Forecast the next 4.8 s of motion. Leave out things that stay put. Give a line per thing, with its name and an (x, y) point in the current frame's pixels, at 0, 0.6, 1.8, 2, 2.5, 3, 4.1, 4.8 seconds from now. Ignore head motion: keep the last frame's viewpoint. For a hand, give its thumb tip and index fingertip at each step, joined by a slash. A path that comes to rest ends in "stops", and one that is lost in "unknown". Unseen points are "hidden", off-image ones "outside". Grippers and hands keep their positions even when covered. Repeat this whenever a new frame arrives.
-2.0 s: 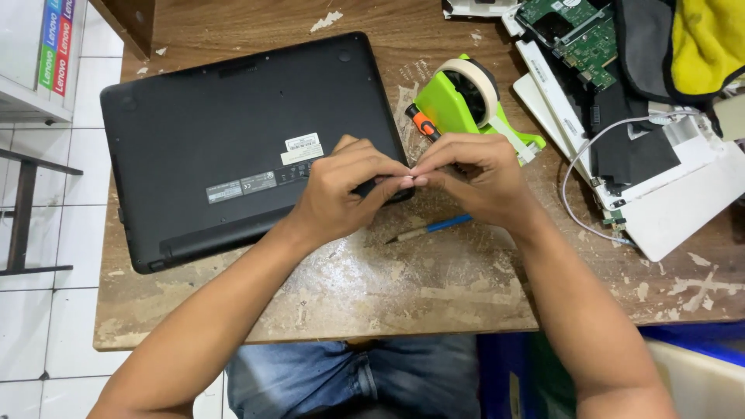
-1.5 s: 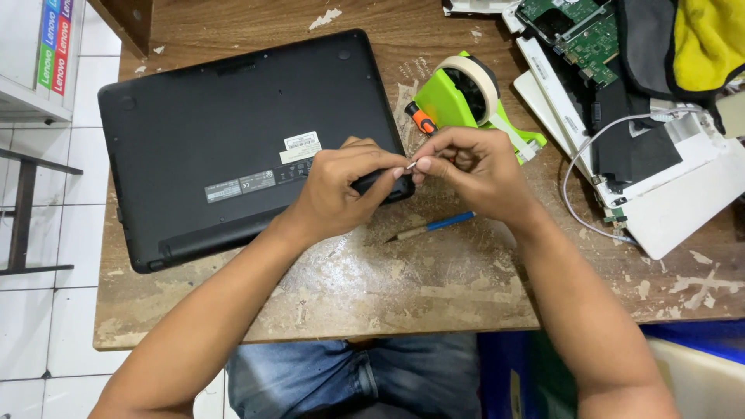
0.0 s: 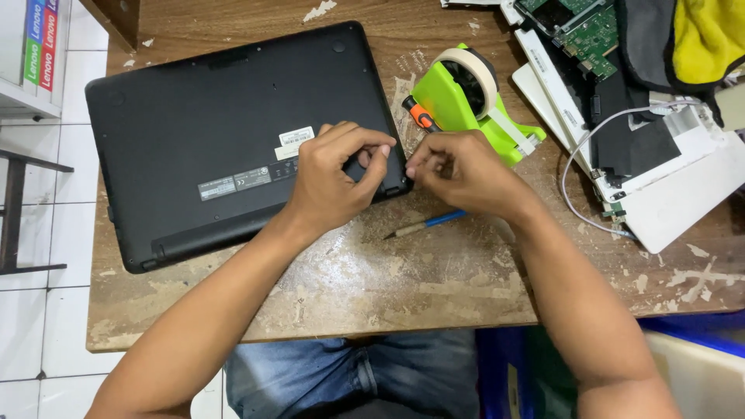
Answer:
orange and black screwdriver: (430, 126) (430, 126) (430, 126) (430, 126) (430, 126) (412, 137) (439, 155) (446, 134)
left hand: (385, 143)/(394, 148) (384, 143)/(392, 148) (383, 140)/(394, 144) (389, 146)/(400, 149) (390, 155)/(397, 156) (395, 179)/(391, 181) (394, 195)/(395, 183) (400, 197)/(390, 195)
right hand: (416, 179)/(410, 175) (414, 181)/(408, 173) (397, 186)/(410, 178) (395, 183)/(410, 177) (419, 147)/(415, 133) (423, 147)/(417, 130) (403, 131)/(413, 179) (429, 139)/(427, 84)

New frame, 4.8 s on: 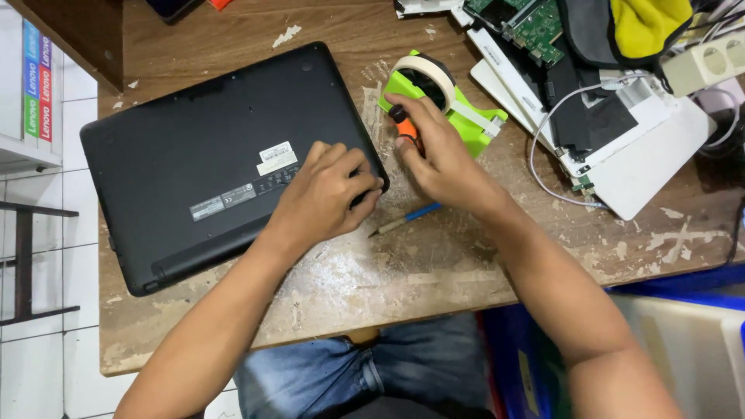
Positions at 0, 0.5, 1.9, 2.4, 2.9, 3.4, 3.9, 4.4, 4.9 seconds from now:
orange and black screwdriver: (409, 132) (402, 155) stops
small rolled piece of masking tape: hidden hidden hidden hidden hidden hidden hidden (506, 106) (364, 170)
left hand: (377, 195)/(368, 195) (377, 179)/(363, 185) (288, 187)/(290, 190) (321, 164)/(318, 168) (344, 161)/(342, 162) (347, 157)/(351, 156) (350, 156)/(354, 154) (351, 161)/(353, 140) (354, 160)/(357, 147)
right hand: (395, 138)/(384, 88) (429, 118)/(424, 112) (493, 115)/(496, 126) (498, 135)/(498, 137) (502, 145)/(517, 119) (501, 142)/(522, 115) (517, 130)/(504, 111) (509, 112)/(515, 60) (367, 171)/(359, 138)

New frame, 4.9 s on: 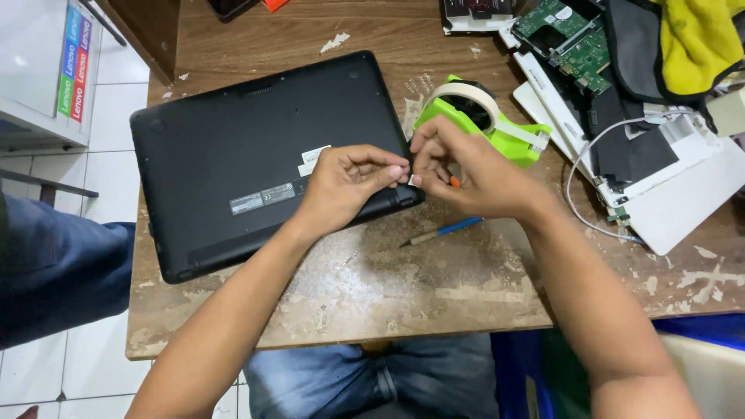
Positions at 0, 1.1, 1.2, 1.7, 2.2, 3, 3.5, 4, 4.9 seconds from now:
small rolled piece of masking tape: (413, 180) (412, 172) (410, 173) (407, 177) (406, 180) (402, 170) (406, 167) (411, 173) (411, 173)
left hand: (403, 170)/(407, 157) (404, 180)/(403, 168) (402, 179)/(400, 166) (405, 184)/(394, 156) (406, 182)/(398, 169) (400, 169)/(395, 168) (404, 167)/(411, 166) stops
right hand: (416, 182)/(412, 149) (414, 173)/(413, 143) (412, 174)/(412, 145) (406, 178)/(407, 159) (407, 178)/(402, 166) (404, 170)/(403, 166) (410, 165)/(410, 163) (414, 165)/(411, 163) (411, 170)/(413, 169)

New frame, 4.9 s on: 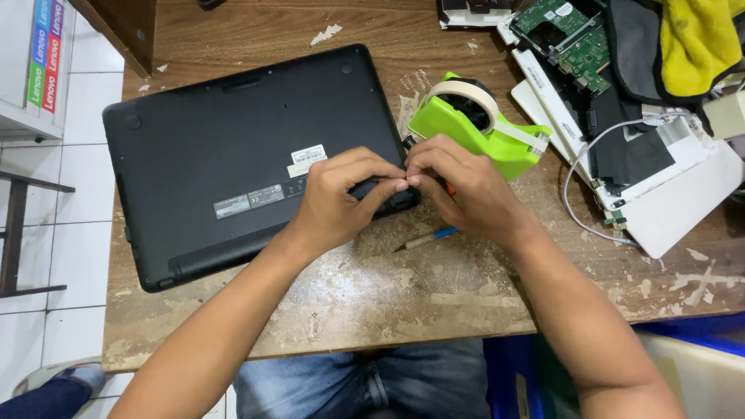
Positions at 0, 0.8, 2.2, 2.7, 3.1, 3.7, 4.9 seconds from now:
left hand: (406, 179)/(407, 177) (410, 182)/(415, 181) (399, 177)/(402, 190) (388, 166)/(391, 190) (395, 170)/(394, 194) (403, 179)/(403, 189) (389, 166)/(401, 192)
right hand: (407, 176)/(409, 174) (410, 173)/(414, 190) (409, 183)/(402, 188) (403, 184)/(401, 170) (403, 179)/(397, 182) (423, 171)/(419, 197) (412, 176)/(408, 177)

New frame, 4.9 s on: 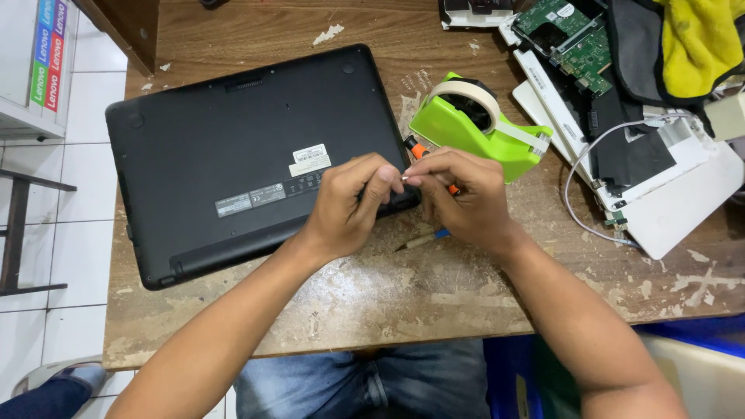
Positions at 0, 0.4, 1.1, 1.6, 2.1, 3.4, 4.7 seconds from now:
left hand: (390, 165)/(402, 192) (404, 176)/(400, 186) (387, 195)/(377, 199) (169, 303)/(119, 292) (158, 296)/(131, 285) (148, 295)/(135, 286) (128, 293)/(122, 277)
right hand: (413, 175)/(409, 176) (417, 176)/(414, 174) (414, 177)/(417, 177) (230, 249)/(212, 257) (117, 284)/(61, 274) (120, 283)/(100, 285) (124, 281)/(118, 292)

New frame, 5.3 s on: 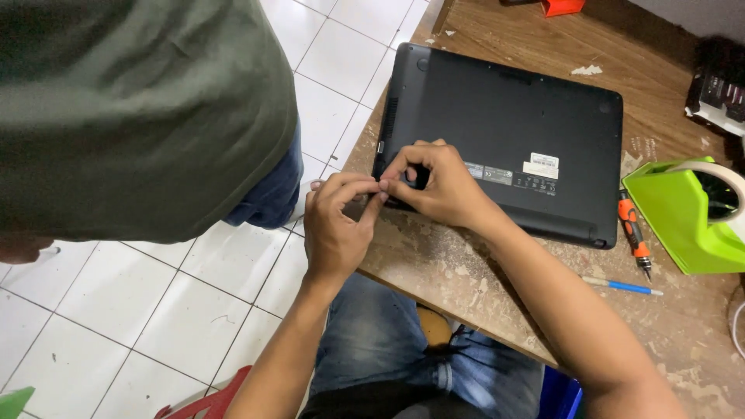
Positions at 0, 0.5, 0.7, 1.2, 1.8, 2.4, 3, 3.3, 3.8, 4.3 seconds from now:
small rolled piece of masking tape: hidden hidden hidden hidden hidden (386, 179) (489, 199) (598, 182) (638, 198) (640, 203)
left hand: (386, 194)/(384, 188) (386, 192)/(383, 189) (386, 193)/(385, 189) (382, 192)/(384, 187) (380, 194)/(384, 188) (380, 181)/(383, 180) (487, 201)/(474, 178) (596, 178)/(606, 164) (641, 200)/(646, 194) (648, 202)/(646, 201)
right hand: (382, 186)/(383, 182) (384, 190)/(386, 182) (386, 191)/(387, 182) (389, 190)/(388, 181) (386, 190)/(389, 185) (392, 180)/(389, 174) (492, 197)/(488, 195) (596, 183)/(598, 181) (636, 199)/(640, 198) (633, 203)/(637, 202)

